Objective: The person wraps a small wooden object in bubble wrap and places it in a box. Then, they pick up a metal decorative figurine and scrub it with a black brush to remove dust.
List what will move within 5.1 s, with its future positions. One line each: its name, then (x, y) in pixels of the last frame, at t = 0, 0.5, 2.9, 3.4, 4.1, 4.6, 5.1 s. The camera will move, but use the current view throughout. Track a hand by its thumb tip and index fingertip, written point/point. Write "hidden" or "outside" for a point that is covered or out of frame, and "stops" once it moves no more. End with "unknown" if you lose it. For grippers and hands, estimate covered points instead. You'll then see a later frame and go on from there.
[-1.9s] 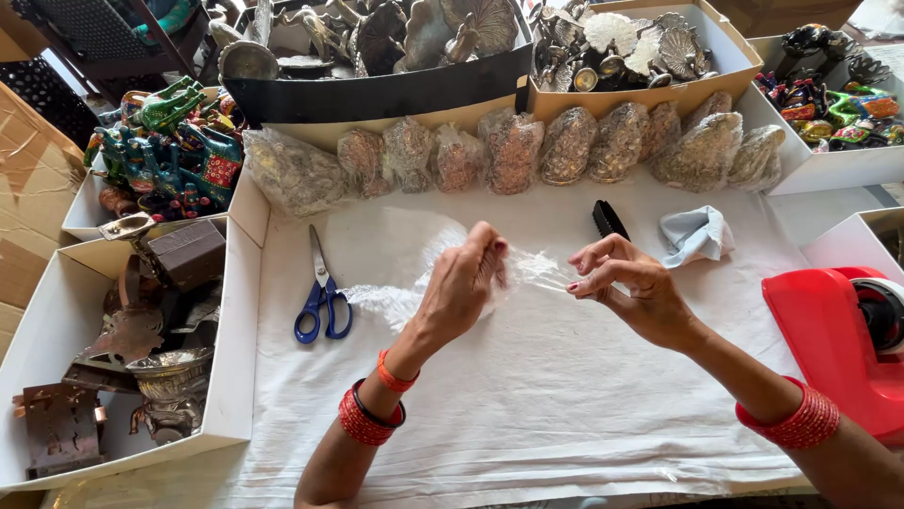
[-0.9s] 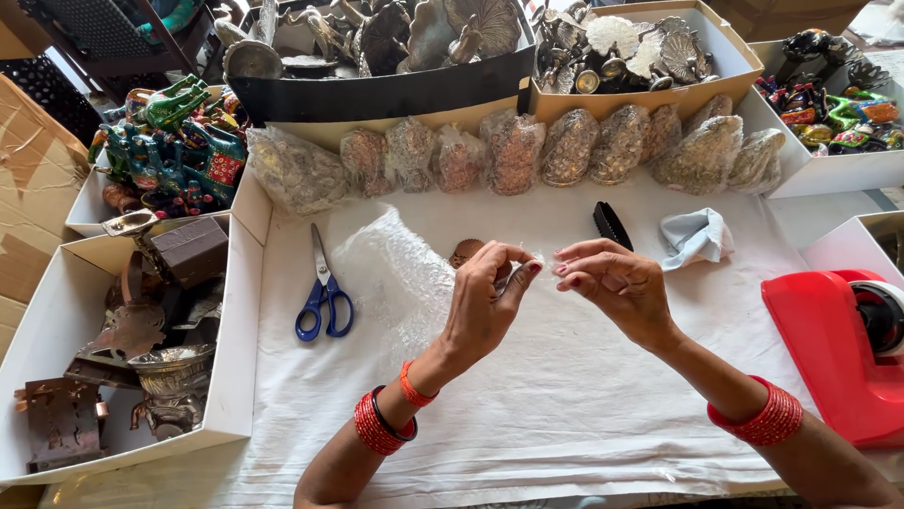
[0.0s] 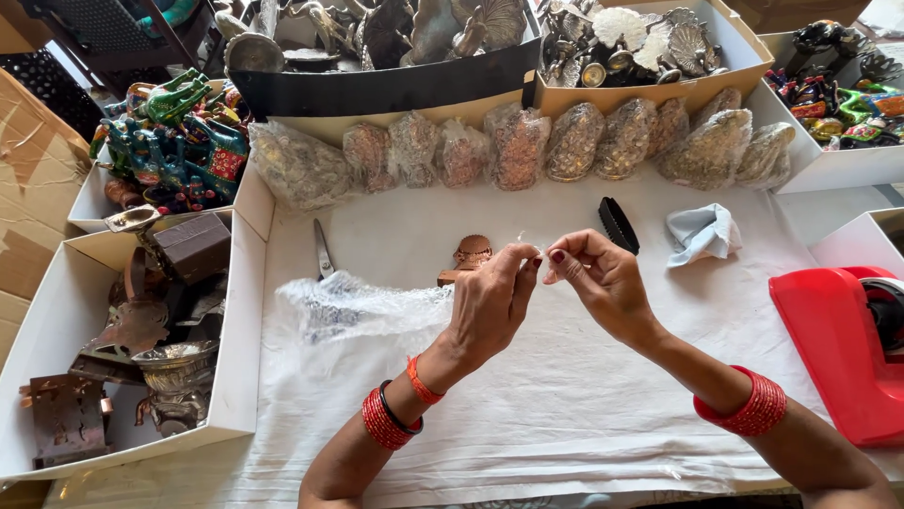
clear bubble wrap sheet: (388, 308) (386, 304) (401, 349) (400, 346) (397, 335) (453, 339) (473, 302)
left hand: (534, 262)/(532, 255) (498, 247)/(492, 249) (544, 275)/(541, 275) (541, 274)/(538, 272) (527, 266)/(524, 271) (521, 282)/(520, 269) (451, 299)/(459, 284)
right hand: (558, 261)/(553, 254) (573, 237)/(565, 235) unknown

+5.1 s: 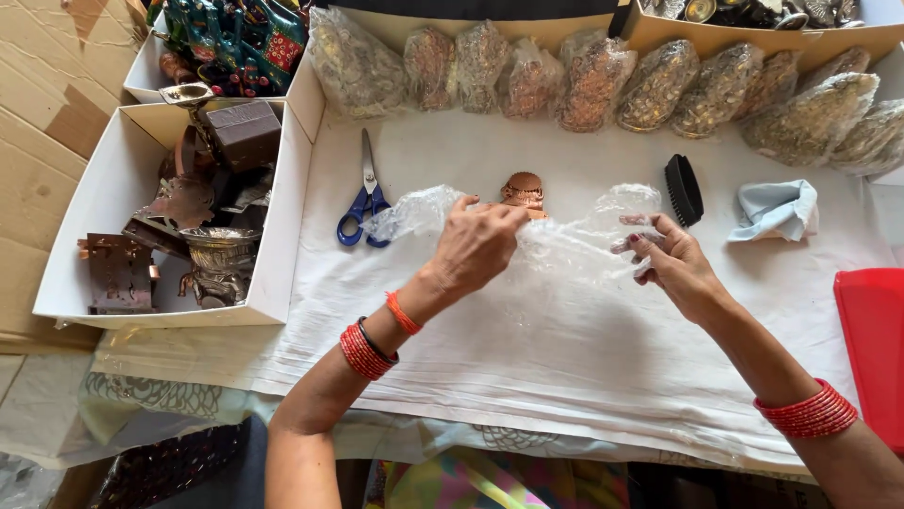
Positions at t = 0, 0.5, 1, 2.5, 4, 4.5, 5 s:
clear bubble wrap sheet: (530, 240) (392, 137) (374, 184) (457, 158) (490, 149) (555, 216) (528, 221)
small copper-brown figurine on wooden base: (523, 195) (523, 195) (508, 228) (554, 248) stops
left hand: (510, 232)/(522, 218) (392, 149)/(401, 172) (398, 206)/(396, 207) (434, 220)/(454, 178) (477, 221)/(494, 190) (550, 340)/(570, 332) (582, 318)/(580, 305)
right hand: (634, 238)/(625, 224) (578, 198)/(574, 185) (514, 225)/(522, 176) (558, 153)/(555, 107) (614, 122)/(612, 114) (656, 176)/(657, 165) (630, 191)/(650, 150)

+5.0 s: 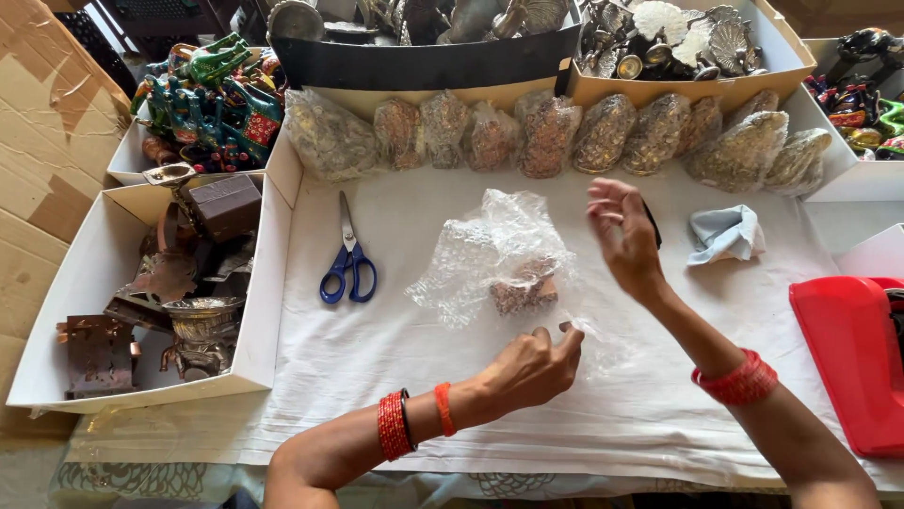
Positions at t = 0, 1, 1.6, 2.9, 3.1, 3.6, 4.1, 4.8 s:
clear bubble wrap sheet: (497, 262) (515, 252) (512, 265) (522, 287) (524, 291) (512, 288) (498, 285) (516, 300)
left hand: (560, 348)/(557, 336) (588, 416)/(626, 384) (518, 288)/(474, 227) (504, 260)/(509, 233) (496, 224)/(469, 170) (473, 225)/(475, 201) (493, 351)/(484, 299) (525, 301)/(497, 295)
right hand: (586, 226)/(597, 189) (555, 225)/(557, 211) (563, 264)/(563, 246) (587, 274)/(575, 256) (560, 286)/(572, 246) (567, 298)/(575, 266) (567, 273)/(546, 254) (555, 312)/(541, 268)

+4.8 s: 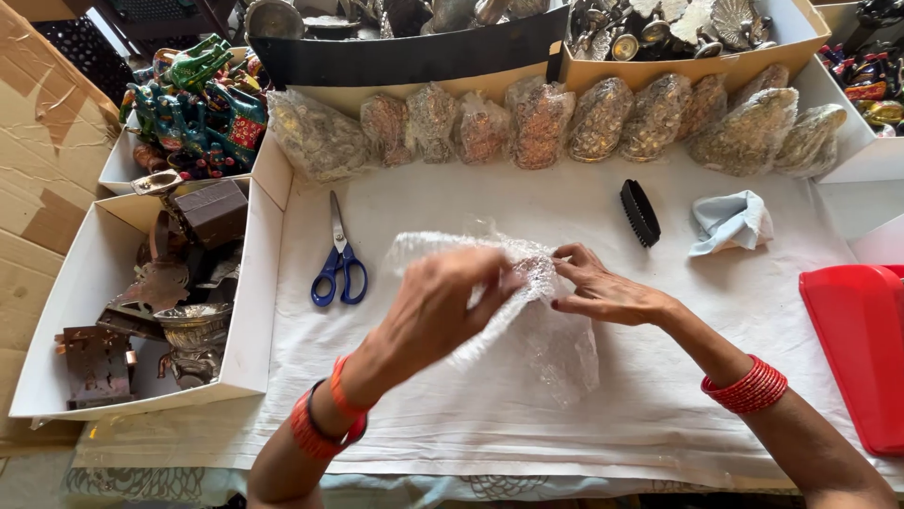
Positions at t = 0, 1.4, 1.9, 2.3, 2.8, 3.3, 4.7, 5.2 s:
clear bubble wrap sheet: (516, 297) (539, 272) (543, 275) (549, 298) (545, 315) (534, 291) (537, 311) (536, 260)
small copper-brown figurine on wooden base: (527, 279) (536, 276) (539, 274) (547, 312) (536, 322) (523, 298) (532, 313) (507, 263)
left hand: (522, 298)/(494, 292) (537, 322)/(533, 258) (536, 305)/(535, 262) (530, 291)/(550, 261) (544, 305)/(554, 254) (541, 295)/(536, 239) (547, 328)/(560, 266) (528, 292)/(528, 256)
right hand: (558, 307)/(545, 263) (557, 295)/(556, 258) (556, 299)/(555, 252) (580, 304)/(565, 260) (560, 318)/(551, 284) (569, 318)/(564, 256) (589, 289)/(584, 283) (593, 314)/(601, 277)

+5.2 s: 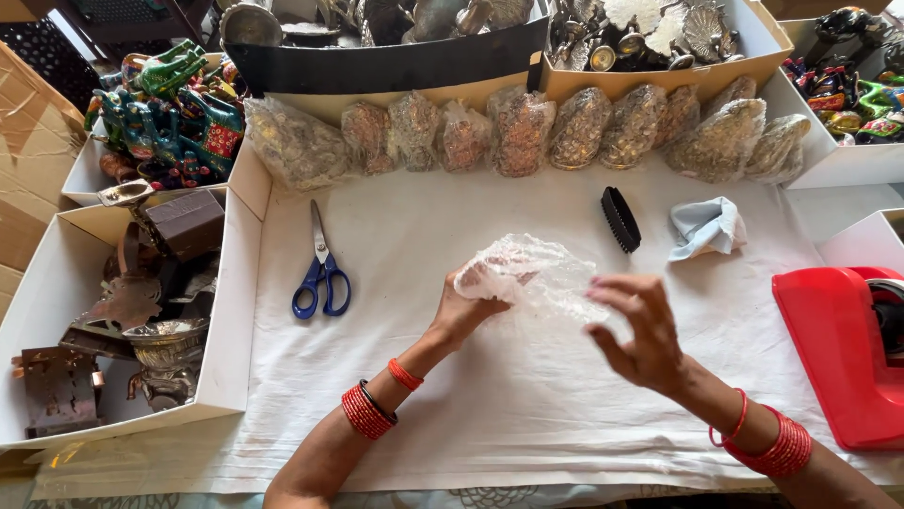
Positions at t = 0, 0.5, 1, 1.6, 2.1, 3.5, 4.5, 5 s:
clear bubble wrap sheet: (520, 273) (504, 271) (501, 271) (490, 278) (492, 287) (496, 296) (537, 294) (499, 260)
small copper-brown figurine on wooden base: (490, 277) (487, 269) (486, 266) (481, 280) (490, 289) (497, 296) (534, 294) (499, 263)
left hand: (512, 304)/(510, 268) (514, 289)/(516, 260) (507, 293)/(521, 280) (520, 297)/(536, 284) (528, 306)/(533, 283) (531, 319)/(519, 268) (525, 309)/(525, 259) (502, 278)/(504, 262)
right hand: (579, 329)/(586, 291) (534, 318)/(514, 306) (534, 311)/(529, 291) (542, 289)/(541, 296) (532, 285)/(520, 281) (554, 279)/(527, 276) (541, 266)/(536, 245) (567, 240)/(547, 232)

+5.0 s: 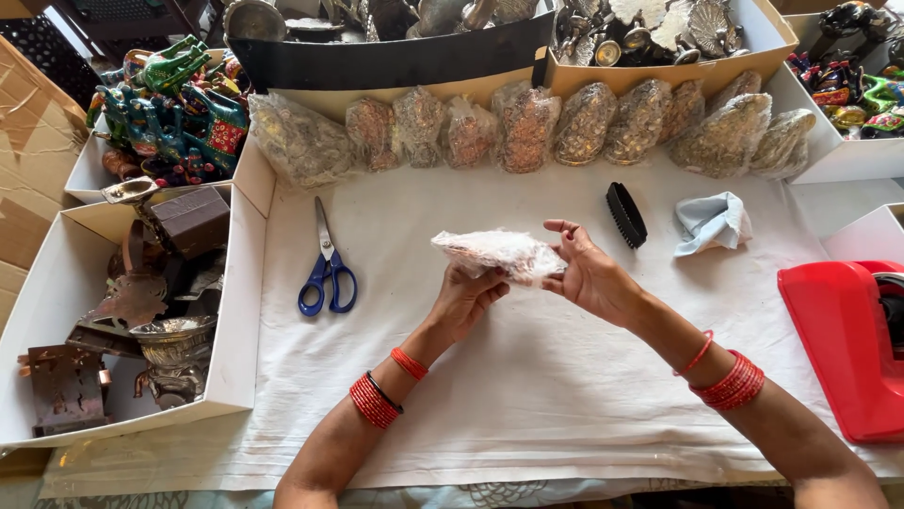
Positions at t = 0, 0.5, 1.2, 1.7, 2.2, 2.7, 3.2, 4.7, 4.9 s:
clear bubble wrap sheet: (500, 254) (490, 255) (491, 259) (500, 266) (513, 260) (519, 254) (524, 253) (706, 138) (710, 148)
small copper-brown figurine on wooden base: (500, 257) (490, 259) (491, 263) (498, 269) (513, 261) (519, 255) (524, 254) (706, 139) (709, 150)
left hand: (503, 272)/(505, 256) (502, 273)/(497, 259) (505, 274)/(500, 254) (513, 279)/(497, 257) (516, 289)/(497, 268) (511, 288)/(506, 264) (508, 281)/(509, 250) (684, 163)/(688, 135) (685, 171)/(690, 146)
right hand: (568, 233)/(548, 226) (543, 260)/(543, 251) (523, 266)/(519, 232) (532, 272)/(526, 241) (538, 289)/(527, 256) (539, 296)/(527, 268) (538, 293)/(533, 256) (703, 179)/(703, 140) (703, 187)/(706, 155)

